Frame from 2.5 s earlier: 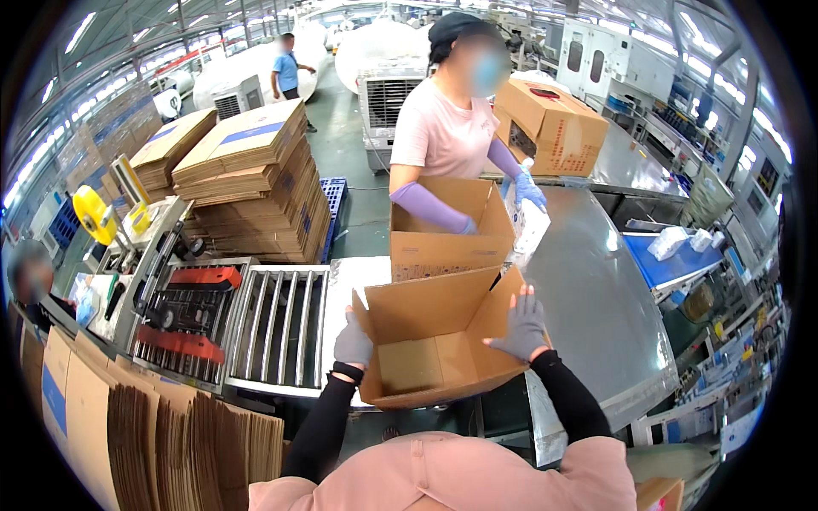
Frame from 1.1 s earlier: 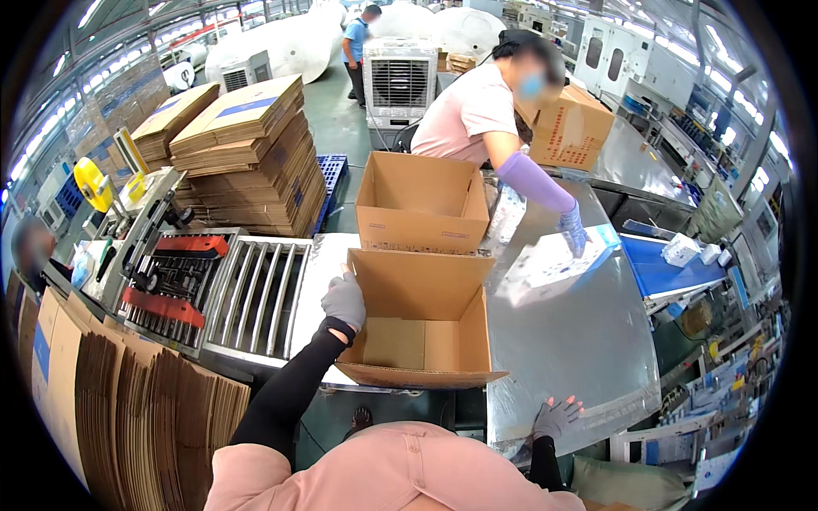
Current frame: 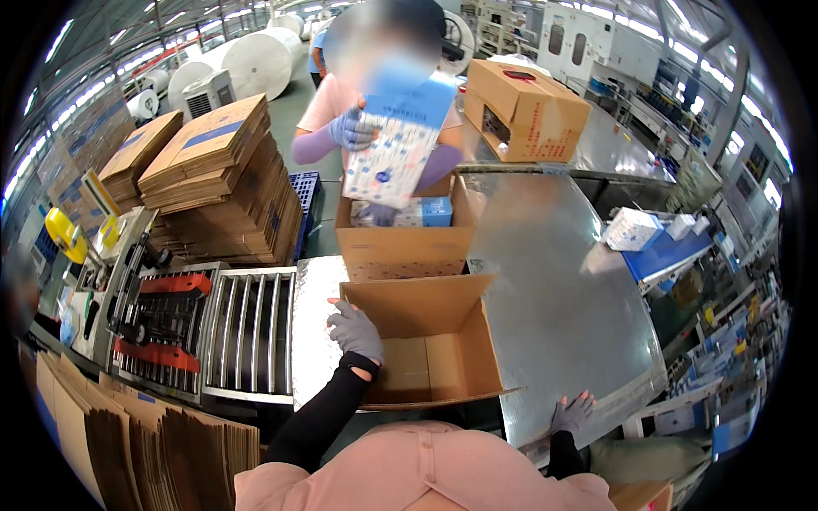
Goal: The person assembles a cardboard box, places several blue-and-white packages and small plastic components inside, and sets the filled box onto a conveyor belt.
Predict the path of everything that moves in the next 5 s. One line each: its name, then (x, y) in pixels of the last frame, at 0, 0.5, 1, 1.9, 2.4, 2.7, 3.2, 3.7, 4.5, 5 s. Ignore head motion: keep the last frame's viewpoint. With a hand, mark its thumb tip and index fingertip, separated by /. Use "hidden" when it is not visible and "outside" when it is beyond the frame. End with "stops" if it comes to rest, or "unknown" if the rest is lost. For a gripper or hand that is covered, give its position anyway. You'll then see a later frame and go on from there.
brown cardboard box: (419, 342) (417, 344) (414, 346) (417, 343) (417, 342) (417, 343) (415, 343) (414, 346) (404, 350) (383, 355)
blue-and-white tissue package: hidden hidden (699, 235) (699, 235) (699, 235) (699, 235) (699, 235) (699, 235) (699, 235) (651, 203)
left hand: (347, 308)/(326, 300) (349, 312)/(331, 300) (349, 311)/(330, 299) (355, 322)/(325, 302) (371, 333)/(348, 304) (369, 332)/(352, 308) (371, 336)/(350, 314) (370, 338)/(349, 317) (343, 332)/(335, 308) (331, 349)/(323, 324)
right hand: (564, 400)/(585, 392) (563, 403)/(585, 395) (560, 402)/(583, 394) (561, 400)/(584, 393) (562, 399)/(584, 392) (563, 400)/(584, 393) (562, 401)/(583, 394) (562, 403)/(583, 396) (559, 369)/(583, 359) (572, 229)/(572, 220)

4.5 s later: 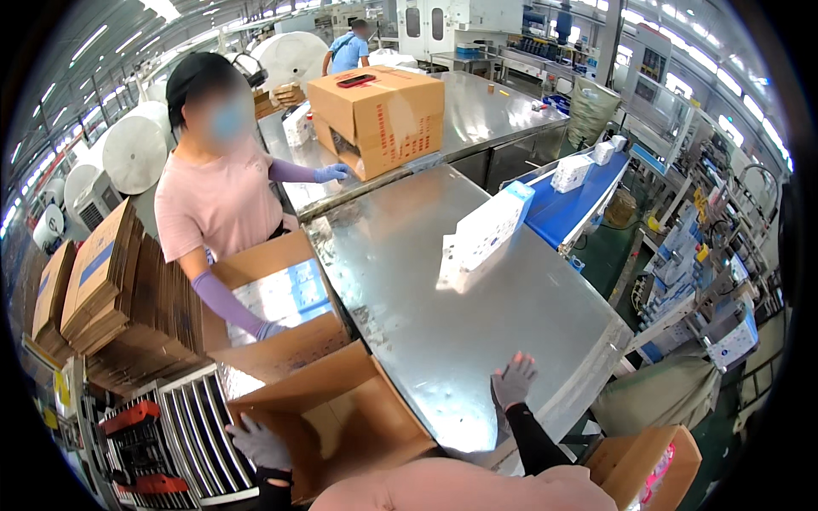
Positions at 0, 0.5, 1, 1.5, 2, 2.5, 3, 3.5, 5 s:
blue-and-white tissue package: (492, 227) (497, 220) (482, 265) (450, 330) (418, 328) (430, 330) (322, 403) (326, 439) hidden
blue-and-white tissue package: (571, 172) (571, 172) (571, 172) (571, 172) (478, 225) (504, 277) (503, 347) (367, 446) hidden
blue-and-white tissue package: (602, 152) (602, 152) (602, 152) (602, 152) (602, 152) (602, 152) (602, 152) (602, 152) (455, 320)
blue-and-white tissue package: hidden hidden hidden hidden (593, 159) (593, 159) (593, 159) (593, 159) (496, 220)
left hand: (263, 428)/(244, 412) (263, 444)/(246, 424) (287, 401)/(273, 381) (426, 341)/(444, 294) (424, 350)/(440, 305) (432, 333)/(441, 310) (306, 443)/(266, 401) (352, 477)/(345, 459) (454, 333)/(455, 302)
right hand: (498, 375)/(522, 354) (460, 225)/(457, 214) (466, 289)/(481, 244) (460, 317)/(451, 293) (443, 237)/(449, 207) (507, 296)/(524, 263) (529, 340)/(518, 335) (345, 437)/(335, 426) (512, 210)/(498, 184)

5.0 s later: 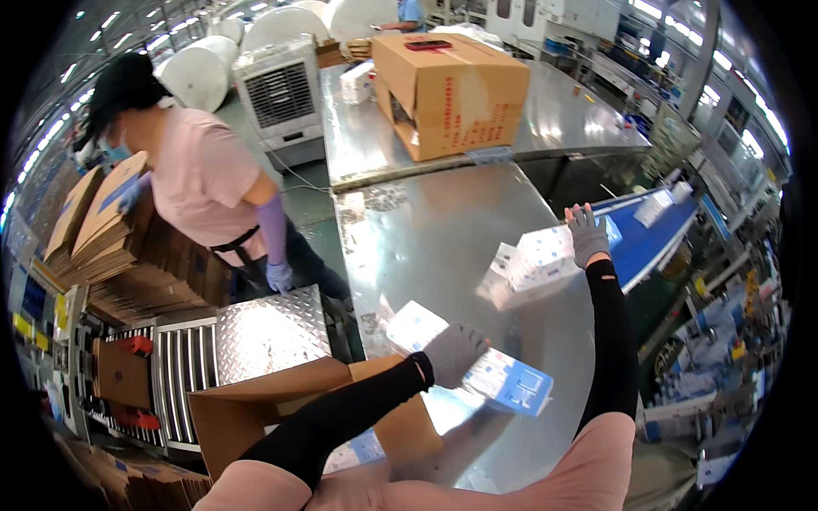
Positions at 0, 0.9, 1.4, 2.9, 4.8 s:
blue-and-white tissue package: (473, 360) (413, 457) (321, 464) (319, 424) (319, 424)
blue-and-white tissue package: (556, 252) (586, 374) (223, 405) (328, 430) (325, 485)
left hand: (466, 376)/(480, 342) (326, 454)/(304, 411) (322, 473)/(320, 441) (294, 419)/(303, 400) (310, 472)/(322, 438)
right hand: (576, 243)/(570, 208) (576, 373)/(565, 367) (322, 449)/(321, 404) outside outside

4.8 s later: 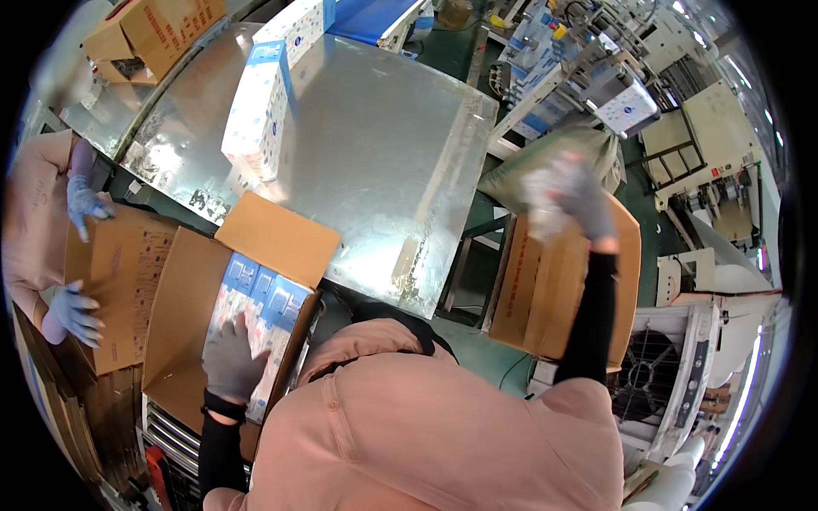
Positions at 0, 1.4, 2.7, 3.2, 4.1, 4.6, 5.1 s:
brown cardboard box: (230, 319) (230, 319) (230, 319) (230, 319) (230, 319) (230, 319) (197, 386)
blue-and-white tissue package: (258, 112) (258, 112) (258, 112) (273, 126) (216, 291) (247, 341) (210, 376)
blue-and-white tissue package: hidden (334, 34) (334, 34) (334, 34) (324, 77) (200, 327) (180, 361)
bunch of clear plastic hooks: (550, 198) (354, 176) (361, 183) stops
left hand: (266, 352)/(238, 312) (324, 206)/(299, 174) (252, 384)/(243, 384) (264, 175)/(230, 123) (204, 354)/(168, 328) (229, 378)/(196, 367) (169, 437)/(168, 436)
right hand: (547, 203)/(548, 171) (356, 150)/(353, 144) (336, 133)/(313, 104) (280, 95)/(284, 68) (358, 70)/(351, 41) (209, 334)/(187, 332) (256, 266)/(253, 242)

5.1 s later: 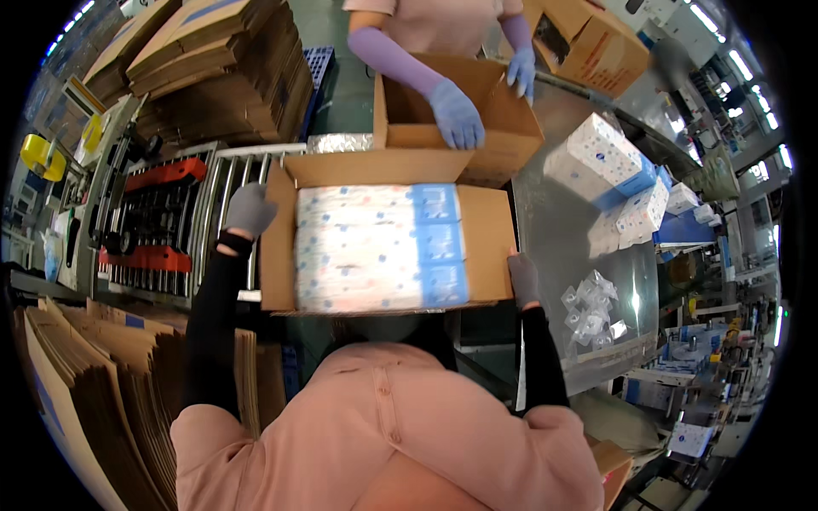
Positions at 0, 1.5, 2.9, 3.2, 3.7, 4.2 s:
brown cardboard box: (381, 236) (199, 195) (93, 313) (93, 313) hidden hidden
brown cardboard box with blue stripe: (58, 409) (58, 409) (89, 465) (84, 451) (100, 441) (215, 221)
left hand: (273, 202)/(271, 200) (197, 171)/(176, 164) (79, 376)/(64, 366) (85, 388)/(75, 379) (165, 471)/(161, 469) (318, 403)/(274, 396)
right hand: (504, 256)/(516, 243) (268, 187)/(291, 174) (431, 336)/(428, 326) (426, 330)/(427, 318) (334, 343)/(336, 341) (451, 240)/(432, 213)

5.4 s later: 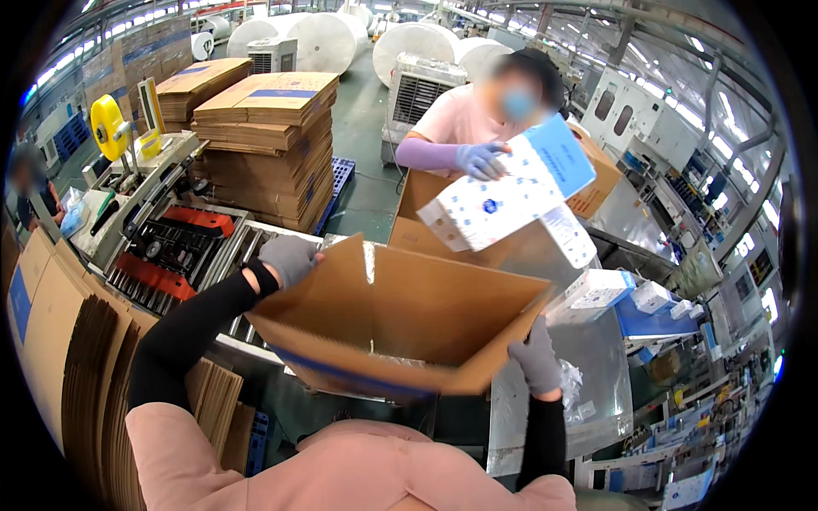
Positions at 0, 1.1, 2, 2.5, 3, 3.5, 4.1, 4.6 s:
brown cardboard box with blue stripe: (399, 319) (359, 327) (431, 329) (392, 329) (422, 316) (429, 314) (432, 319) (420, 323)
left hand: (325, 261)/(315, 262) (316, 286)/(315, 265) (365, 309)/(361, 289) (323, 301)/(325, 290) (369, 276)/(364, 269) (381, 283)/(376, 249) (392, 287)/(385, 250) (381, 282)/(387, 241)
right hand: (503, 347)/(517, 311) (438, 363)/(430, 363) (374, 365)/(376, 349) (464, 356)/(479, 331) (464, 399)/(493, 382) (486, 386)/(502, 374) (554, 386)/(568, 382) (606, 314)/(608, 292)

